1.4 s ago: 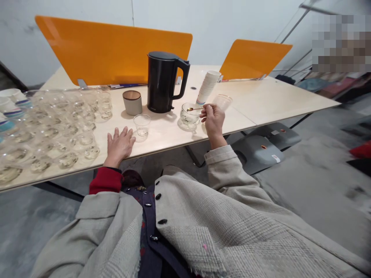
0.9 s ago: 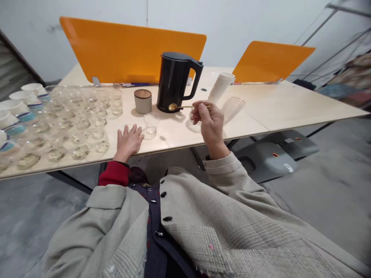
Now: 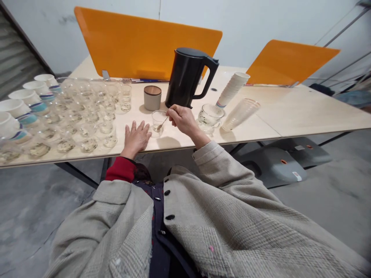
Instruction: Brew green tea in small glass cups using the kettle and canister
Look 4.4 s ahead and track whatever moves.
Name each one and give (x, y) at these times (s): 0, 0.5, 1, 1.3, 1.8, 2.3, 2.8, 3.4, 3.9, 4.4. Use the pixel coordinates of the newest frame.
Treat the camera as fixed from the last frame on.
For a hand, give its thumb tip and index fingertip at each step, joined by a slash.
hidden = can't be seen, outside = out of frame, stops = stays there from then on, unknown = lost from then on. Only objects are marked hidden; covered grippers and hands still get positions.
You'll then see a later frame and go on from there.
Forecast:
gold long-handled spoon: (165, 121) (165, 120) (165, 120) (207, 100) (217, 117) (219, 117) stops
right hand: (166, 107)/(168, 116) (168, 108)/(168, 116) (170, 105)/(170, 115) (228, 92)/(217, 101) (225, 110)/(222, 114) (214, 120)/(211, 113) (167, 129)/(167, 120) stops

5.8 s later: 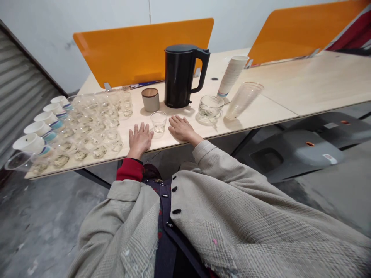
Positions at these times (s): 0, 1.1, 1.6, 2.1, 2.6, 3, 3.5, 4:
small clear cup: (159, 123) (134, 116) (128, 119) stops
left hand: (151, 131)/(148, 125) (150, 138)/(150, 138) (150, 138)/(150, 139) (149, 136)/(149, 135) (151, 134)/(148, 129) (151, 138)/(148, 123) (150, 133)/(144, 124) (150, 132)/(142, 128)
right hand: (169, 127)/(169, 119) (129, 119)/(134, 110) (124, 122)/(129, 114) (162, 125)/(162, 118) (169, 132)/(169, 121) (168, 134)/(168, 120) (167, 141)/(165, 129) (174, 141)/(166, 129)

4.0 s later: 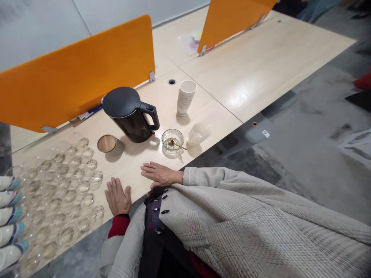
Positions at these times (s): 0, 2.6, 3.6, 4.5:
left hand: (126, 185)/(117, 178) (126, 254)/(123, 252) (126, 188)/(118, 180) (125, 184)/(115, 177)
right hand: (151, 188)/(140, 176) (158, 187)/(145, 177) (151, 187)/(142, 176) (198, 142)/(196, 134)

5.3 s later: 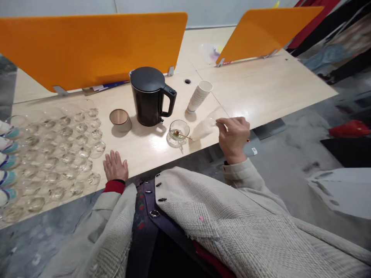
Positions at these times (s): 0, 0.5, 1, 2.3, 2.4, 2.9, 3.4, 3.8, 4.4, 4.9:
small clear cup: (216, 120) (140, 141) (131, 144) stops
grey ceramic tea canister: (121, 121) (121, 121) (121, 121) (121, 121) (121, 121) (121, 122) (139, 134) (137, 161) stops
round wooden canister lid: (119, 117) (119, 117) (119, 117) (119, 117) (119, 117) (120, 119) (143, 130) (137, 160) (135, 160) (134, 157)
left hand: (125, 160)/(117, 152) (126, 161)/(118, 153) (126, 162)/(119, 153) (126, 162)/(118, 153) (126, 162)/(118, 153) (126, 162)/(119, 154) (127, 163)/(120, 153) (128, 165)/(125, 155) (144, 168)/(130, 152) (145, 166)/(131, 152)
right hand: (217, 122)/(214, 123) (139, 143)/(138, 146) (130, 149)/(130, 150) (142, 132)/(142, 125) (132, 126)/(132, 116) (121, 127)/(117, 112) (139, 141)/(137, 118) (138, 169)/(132, 151) (130, 171)/(131, 149) (130, 166)/(131, 146)

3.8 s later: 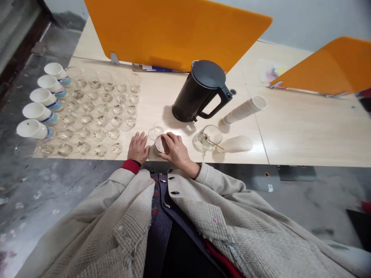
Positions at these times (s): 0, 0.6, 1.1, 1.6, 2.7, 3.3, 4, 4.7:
gold long-handled spoon: (213, 143) (213, 143) (213, 143) (213, 143) (218, 138) (173, 147) (169, 150) (172, 145)
round wooden canister lid: (162, 144) (160, 144) (162, 141) (181, 147) stops
left hand: (149, 146)/(149, 136) (164, 156)/(156, 135) (164, 154)/(157, 136) (164, 154)/(156, 135) (164, 156)/(155, 135) (165, 157)/(156, 136) stops
right hand: (159, 153)/(161, 135) (152, 152)/(160, 133) (155, 148)/(162, 130) (174, 152)/(181, 138) (231, 147)/(226, 145) (181, 149)/(174, 150) (176, 151)/(169, 152) (186, 138)/(183, 142)

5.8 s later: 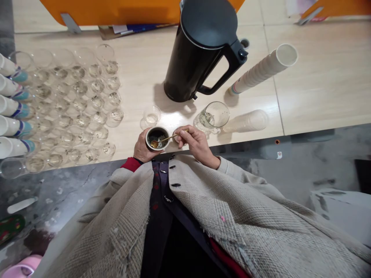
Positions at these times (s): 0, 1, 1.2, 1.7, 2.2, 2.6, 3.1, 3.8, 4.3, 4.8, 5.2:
gold long-handled spoon: (166, 139) (162, 121) (161, 118) (159, 116) (192, 111) (221, 111) (222, 119) (218, 125) stops
round wooden canister lid: (179, 133) (179, 133) (179, 133) (179, 133) (179, 133) (179, 133) (179, 133) (182, 135) (182, 131) (155, 138) (154, 139)
right hand: (179, 131)/(176, 135) (171, 126)/(164, 126) (169, 125)/(162, 123) (169, 123)/(161, 121) (218, 113)/(213, 114) (238, 118)/(235, 121) (236, 123)/(234, 125) (182, 143)/(187, 129) (173, 138)/(177, 118) (148, 148)/(145, 129) (147, 153)/(144, 130)

